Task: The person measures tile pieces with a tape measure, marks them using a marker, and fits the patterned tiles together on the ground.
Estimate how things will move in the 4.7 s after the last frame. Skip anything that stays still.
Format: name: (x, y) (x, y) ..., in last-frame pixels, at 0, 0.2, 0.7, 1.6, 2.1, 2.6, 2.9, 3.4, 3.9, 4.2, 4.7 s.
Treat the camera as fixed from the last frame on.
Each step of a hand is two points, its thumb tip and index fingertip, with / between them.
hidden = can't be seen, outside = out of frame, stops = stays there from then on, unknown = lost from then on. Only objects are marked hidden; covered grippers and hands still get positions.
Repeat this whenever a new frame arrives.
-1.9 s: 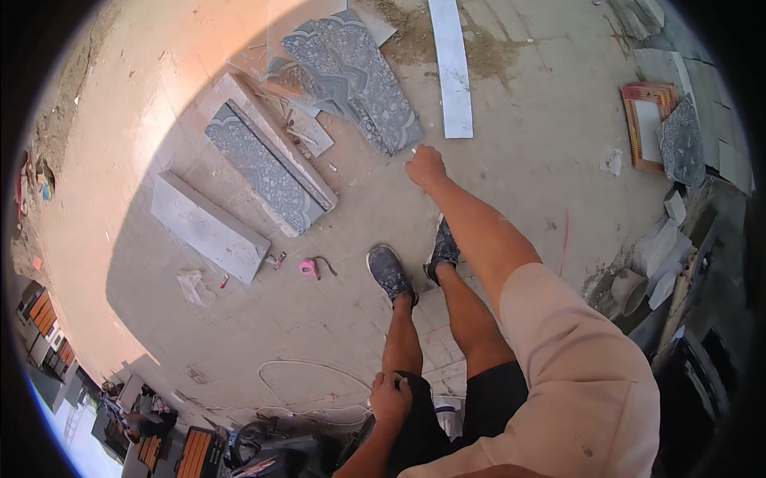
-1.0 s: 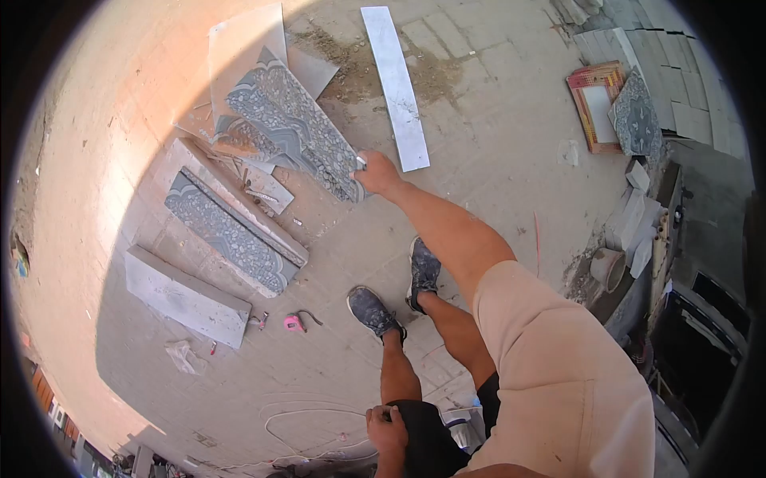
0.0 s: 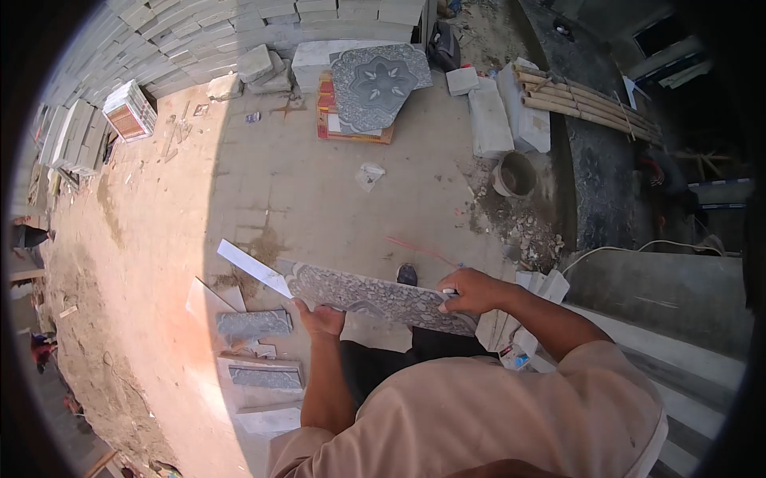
grey pebble-patterned tile strip: (377, 299) (411, 254) (418, 121) (380, 78) (385, 79) (385, 81) (382, 83) (379, 86) (382, 88) stops
black and white marker: (449, 292) (487, 242) (496, 113) (433, 65) stops
left hand: (296, 299)/(320, 280) (332, 250)/(348, 236) (354, 141)/(362, 137) (343, 90)/(337, 94) (343, 90)/(340, 93) (340, 95)/(335, 98) (342, 95)/(336, 95) stops
right hand: (444, 311)/(442, 301) (484, 260)/(478, 254) (481, 116)/(479, 112) (425, 67)/(425, 66) stops

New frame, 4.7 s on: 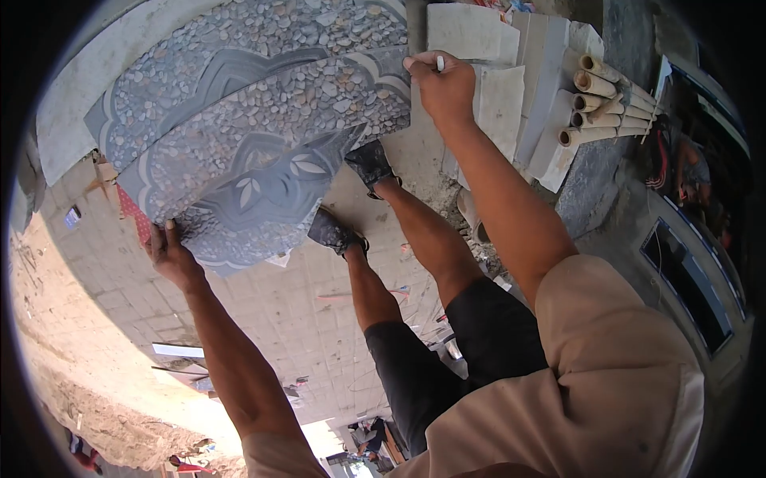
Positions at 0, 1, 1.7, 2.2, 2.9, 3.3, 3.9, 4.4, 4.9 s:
grey pebble-patterned tile strip: (263, 128) (259, 126) (230, 123) (249, 120) stops
black and white marker: (439, 63) (438, 61) (143, 158) (108, 174) (253, 68) (409, 32) (617, 212) hidden outside
left hand: (170, 220)/(155, 219) (169, 221)/(157, 218) (175, 243)/(151, 243) (375, 349)/(367, 339) (380, 342)/(373, 334) (380, 340)/(375, 331) (367, 369)/(351, 349) unknown
right hand: (410, 63)/(413, 65) (406, 62)/(409, 64) (133, 138)/(141, 144) (108, 177)/(108, 172) (250, 79)/(244, 75) (408, 39)/(400, 34) (617, 226)/(608, 204) unknown

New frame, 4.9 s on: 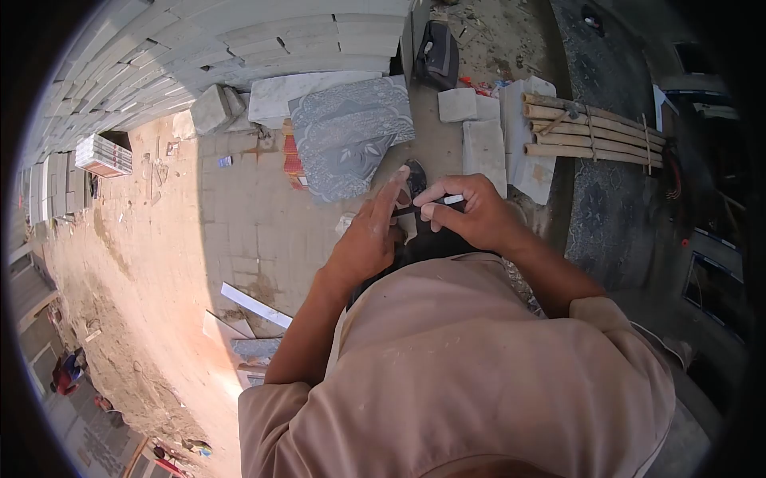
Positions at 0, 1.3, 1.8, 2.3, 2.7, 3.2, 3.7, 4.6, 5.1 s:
black and white marker: (431, 204) (581, 271) (591, 288) (561, 315) (491, 363) (466, 389) (491, 380) (509, 322) (477, 320)
left hand: (385, 227)/(399, 172) (569, 258)/(573, 255) (583, 288)/(582, 283) (548, 321)/(545, 315) (477, 367)/(475, 362) (455, 390)/(455, 382) (479, 384)/(482, 377) (418, 363)/(408, 352) (369, 377)/(358, 379)
right hand: (432, 211)/(423, 207) (596, 285)/(588, 282) (602, 295)/(595, 293) (573, 317)/(566, 314) (511, 365)/(508, 360) (486, 391)/(487, 385) (501, 385)/(503, 379) (519, 333)/(521, 328) (520, 290)/(520, 286)

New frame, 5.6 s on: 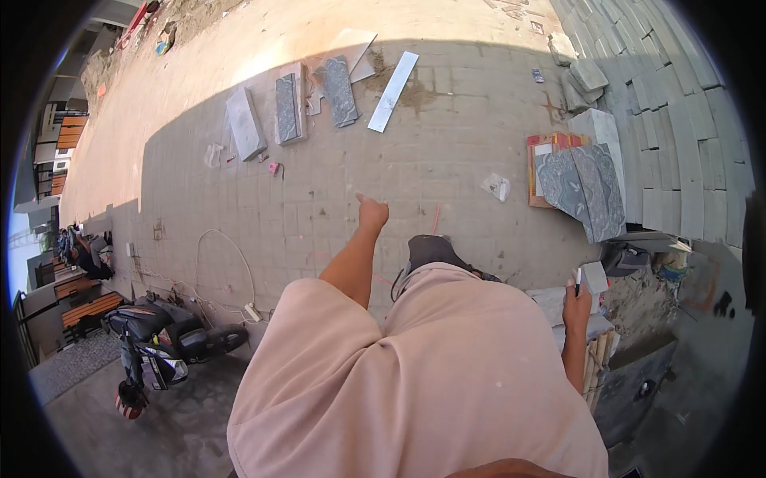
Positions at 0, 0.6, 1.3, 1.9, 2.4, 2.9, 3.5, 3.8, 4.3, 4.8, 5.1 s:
black and white marker: (578, 282) (566, 271) (566, 309) (584, 329) (542, 379) (528, 401) hidden hidden hidden hidden hidden
left hand: (385, 204)/(355, 195) (385, 212)/(374, 213) (424, 198)/(412, 188) (441, 205)/(438, 207) (481, 200)/(474, 199) (557, 239)/(551, 236) (584, 238)/(585, 235) (627, 254)/(623, 253) (621, 297)/(620, 296) (619, 306)/(619, 305) (616, 315)/(615, 313)
right hand: (570, 284)/(574, 276) (560, 273)/(573, 256) (562, 315)/(575, 309) (579, 336)/(579, 334) (539, 379)/(537, 380) (527, 401)/(521, 401) (492, 401)/(487, 402) (521, 372)/(515, 374) (496, 355)/(494, 355) (493, 376)/(492, 376) (477, 368)/(479, 367)

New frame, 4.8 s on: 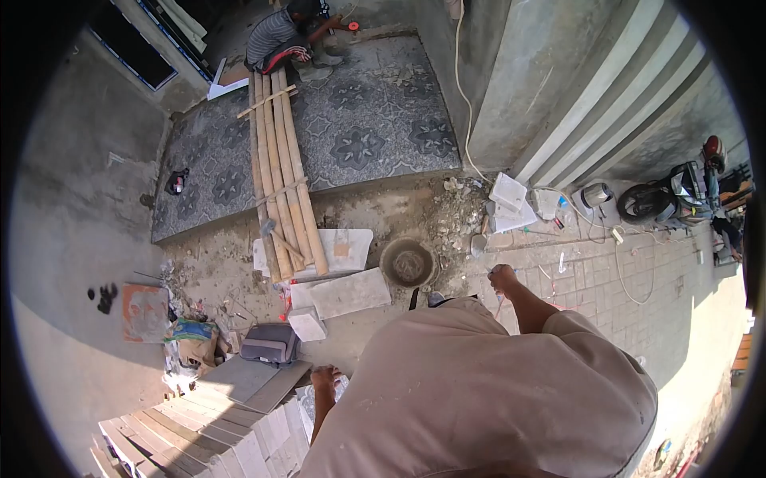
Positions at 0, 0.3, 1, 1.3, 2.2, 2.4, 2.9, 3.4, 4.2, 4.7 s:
left hand: (333, 363)/(333, 364) (340, 358)/(340, 358) (349, 362)/(347, 363) (349, 362)/(347, 363) (344, 365)/(344, 365) (344, 367)/(344, 368) (345, 372)/(345, 372) (344, 372)/(345, 371) (341, 395)/(344, 398) (216, 328)/(220, 329)
right hand: (488, 277)/(487, 276) (489, 270)/(487, 272) (485, 256)/(487, 255) (480, 252)/(481, 251) (476, 257)/(478, 256) (474, 260)/(476, 258) (474, 265)/(475, 264) (473, 262)/(473, 262) (408, 302)/(413, 297) (288, 255)/(291, 247)

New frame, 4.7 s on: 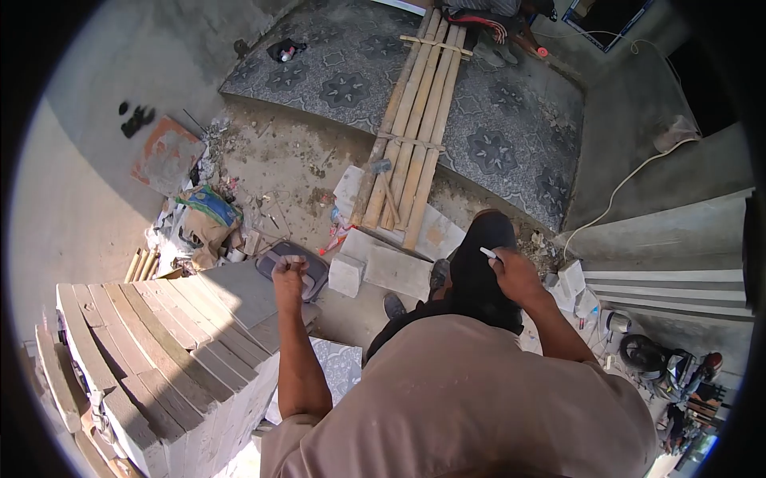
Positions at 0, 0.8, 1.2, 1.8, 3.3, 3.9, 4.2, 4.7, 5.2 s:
black and white marker: (490, 253) hidden hidden (521, 49) hidden hidden hidden hidden hidden
left hand: (300, 259)/(302, 262) outside/(231, 7) (309, 59)/(304, 73) outside unknown
right hand: (491, 267)/(492, 258) (445, 87)/(445, 83) (490, 68)/(494, 75) (517, 48)/(518, 52) outside outside outside outside outside

